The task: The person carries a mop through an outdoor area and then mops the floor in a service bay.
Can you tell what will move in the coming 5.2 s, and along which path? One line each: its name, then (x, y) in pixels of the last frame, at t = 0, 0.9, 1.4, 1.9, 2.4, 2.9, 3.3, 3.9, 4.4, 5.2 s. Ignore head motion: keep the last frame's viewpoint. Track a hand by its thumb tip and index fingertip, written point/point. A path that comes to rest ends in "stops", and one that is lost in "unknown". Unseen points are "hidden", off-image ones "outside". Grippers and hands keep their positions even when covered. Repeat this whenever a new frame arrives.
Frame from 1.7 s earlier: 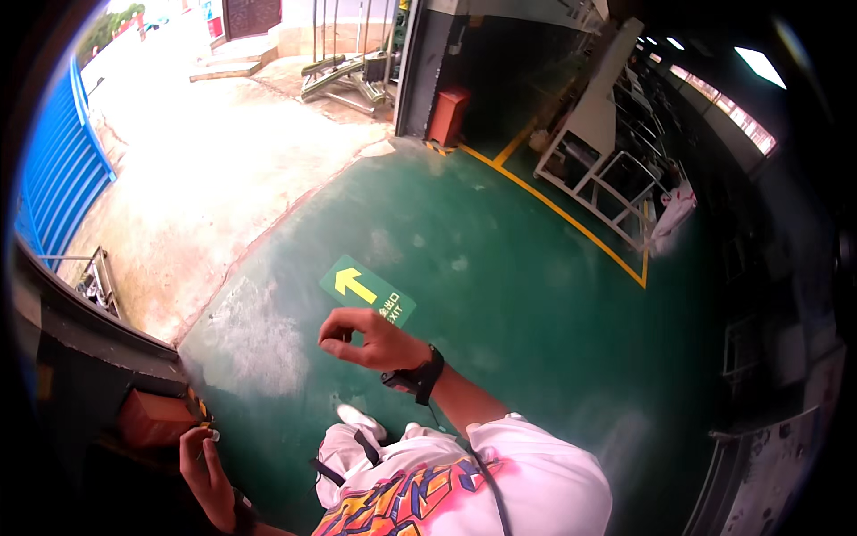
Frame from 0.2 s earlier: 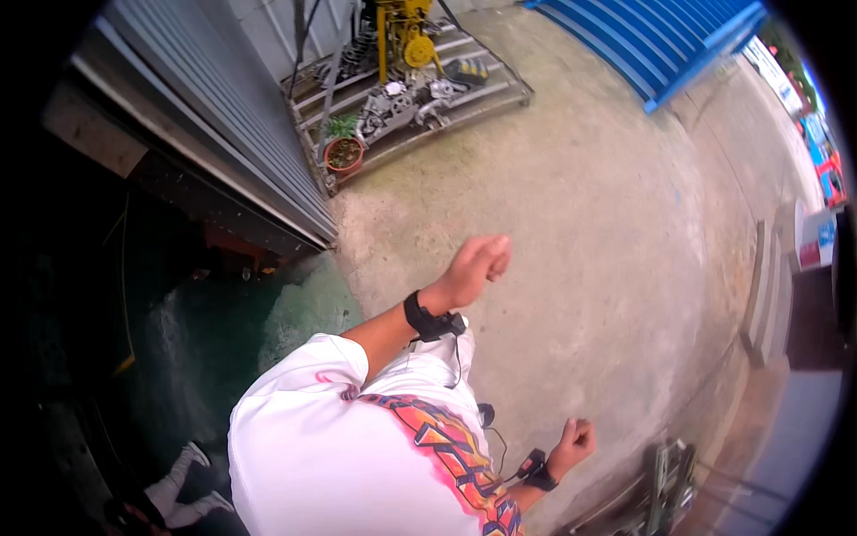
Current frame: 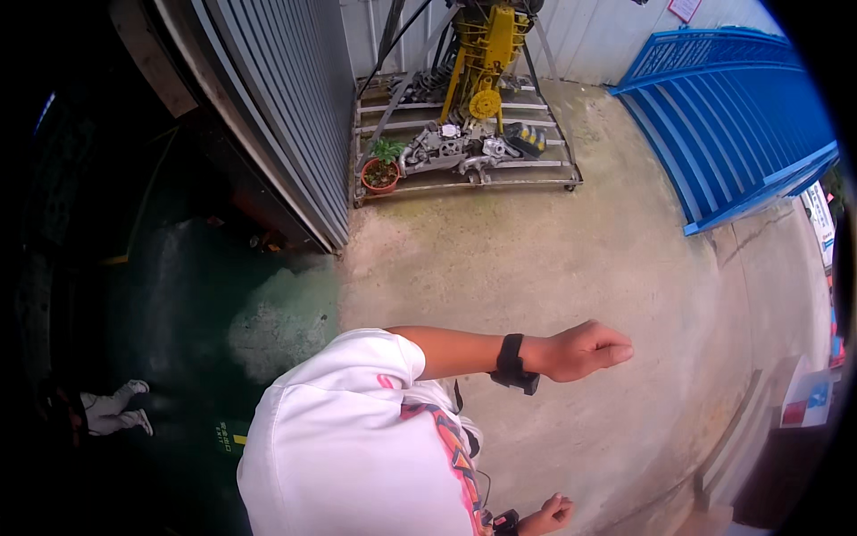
left hand: (625, 343)/(595, 352) (769, 388)/(764, 381) (779, 410)/(775, 401) (774, 408)/(769, 399) (743, 446)/(739, 432) (759, 422)/(751, 410) (768, 397)/(762, 387) (769, 377)/(764, 372) (749, 473)/(747, 468) outside
right hand: (553, 495)/(563, 492) (726, 456)/(716, 462) (738, 437)/(730, 428) (716, 430)/(713, 418) (674, 454)/(674, 439) (653, 453)/(645, 444) (718, 438)/(714, 434) (716, 470)/(716, 469) (679, 535)/outside outside

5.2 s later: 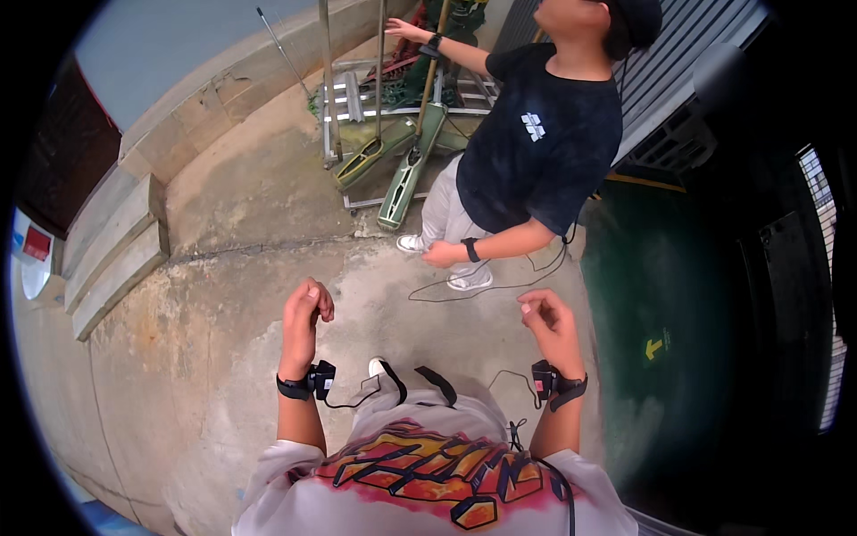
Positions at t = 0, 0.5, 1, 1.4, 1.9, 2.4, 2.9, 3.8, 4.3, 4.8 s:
push broom with grey handle and black bristles: (561, 80) (561, 80) (561, 80) (561, 80) (561, 80) (573, 63) (565, 69) (388, 186) (239, 291) (148, 334)
left hand: (312, 287)/(319, 309) (516, 274)/(510, 282) (599, 220)/(594, 225) (587, 158)/(581, 163) (576, 127)/(576, 134) (591, 140)/(592, 145) (585, 166)/(585, 170) (508, 372)/(506, 369) (363, 487)/(366, 481) outside
right hand: (524, 309)/(521, 304) (575, 289)/(573, 282) (629, 200)/(622, 195) (606, 111)/(604, 100) (582, 51)/(581, 47) (587, 43)/(582, 42) (578, 68)/(573, 66) (375, 175)/(391, 187) (209, 313)/(227, 310) (119, 351)/(127, 351)

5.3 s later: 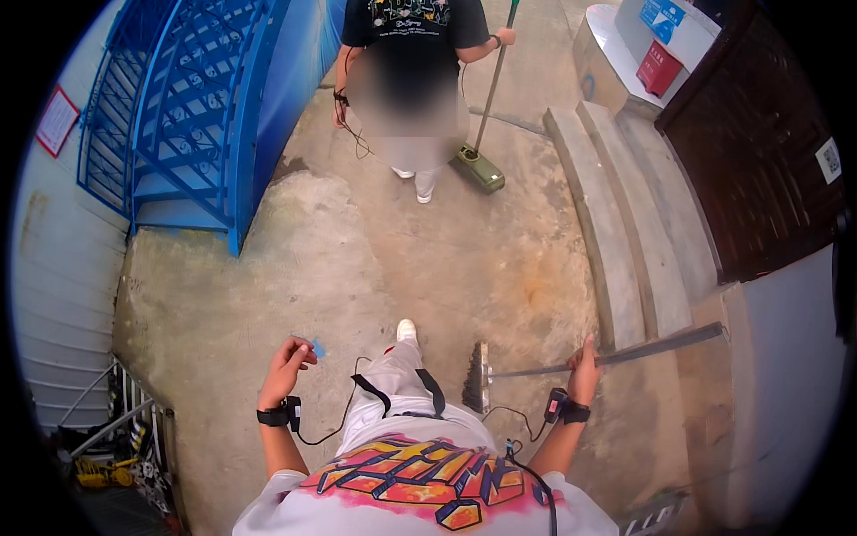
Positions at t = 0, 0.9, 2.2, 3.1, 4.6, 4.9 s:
push broom with grey handle and black bristles: (576, 364) (551, 57) outside outside outside outside
left hand: (304, 346)/(310, 350) (433, 52)/(432, 58) outside outside outside outside
right hand: (591, 336)/(585, 360) (563, 74)/(561, 85) (536, 4)/(535, 6) outside outside outside

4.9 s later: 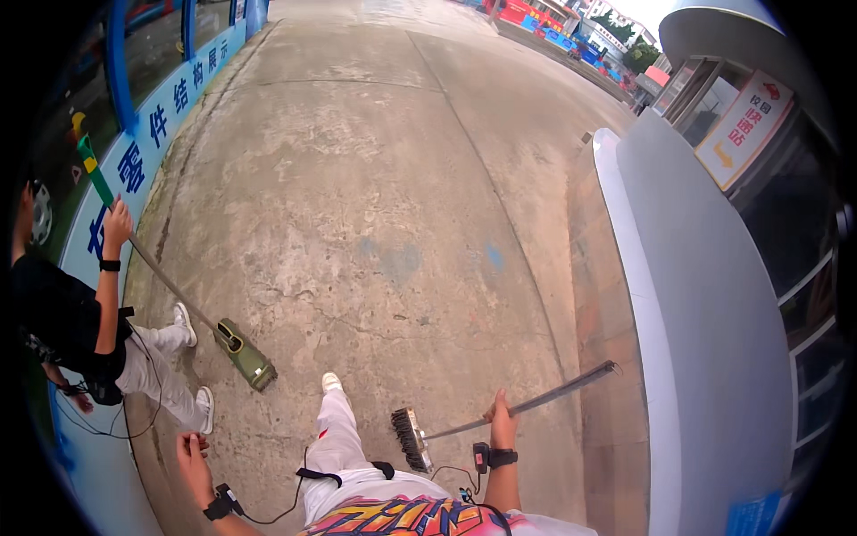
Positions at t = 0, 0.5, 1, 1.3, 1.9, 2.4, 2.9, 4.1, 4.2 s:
push broom with grey handle and black bristles: (495, 417) (469, 230) (428, 124) (414, 107) (400, 81) (391, 51) (386, 30) (367, 17) (366, 17)
left hand: (187, 436)/(192, 439) (267, 156)/(268, 160) (256, 206)/(258, 210) (248, 212)/(250, 213) (291, 97)/(291, 99) (283, 97)/(284, 98) (316, 44)/(316, 45) (325, 27)/(325, 28) (323, 29)/(323, 29)
right hand: (502, 390)/(497, 415) (476, 212)/(470, 230) (432, 114)/(431, 124) (421, 98)/(422, 104) (404, 75)/(403, 79) (394, 48)/(393, 50) (387, 29)/(385, 31) (366, 16)/(364, 17) (365, 16)/(364, 18)

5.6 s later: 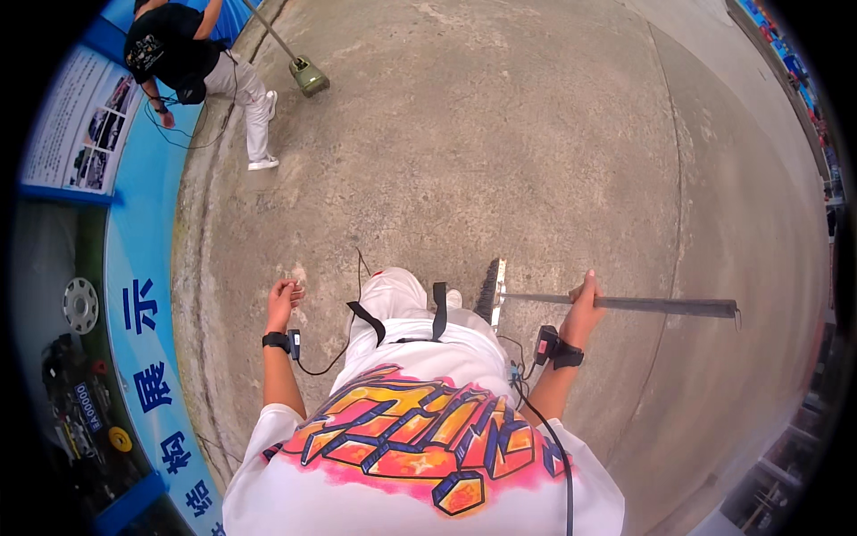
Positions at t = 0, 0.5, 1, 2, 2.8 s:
push broom with grey handle and black bristles: (583, 300) (567, 78) outside outside outside
left hand: (291, 283)/(296, 282) (320, 91)/(321, 95) (348, 26)/(347, 31) outside outside
right hand: (591, 273)/(581, 297) (579, 62)/(574, 77) outside outside outside

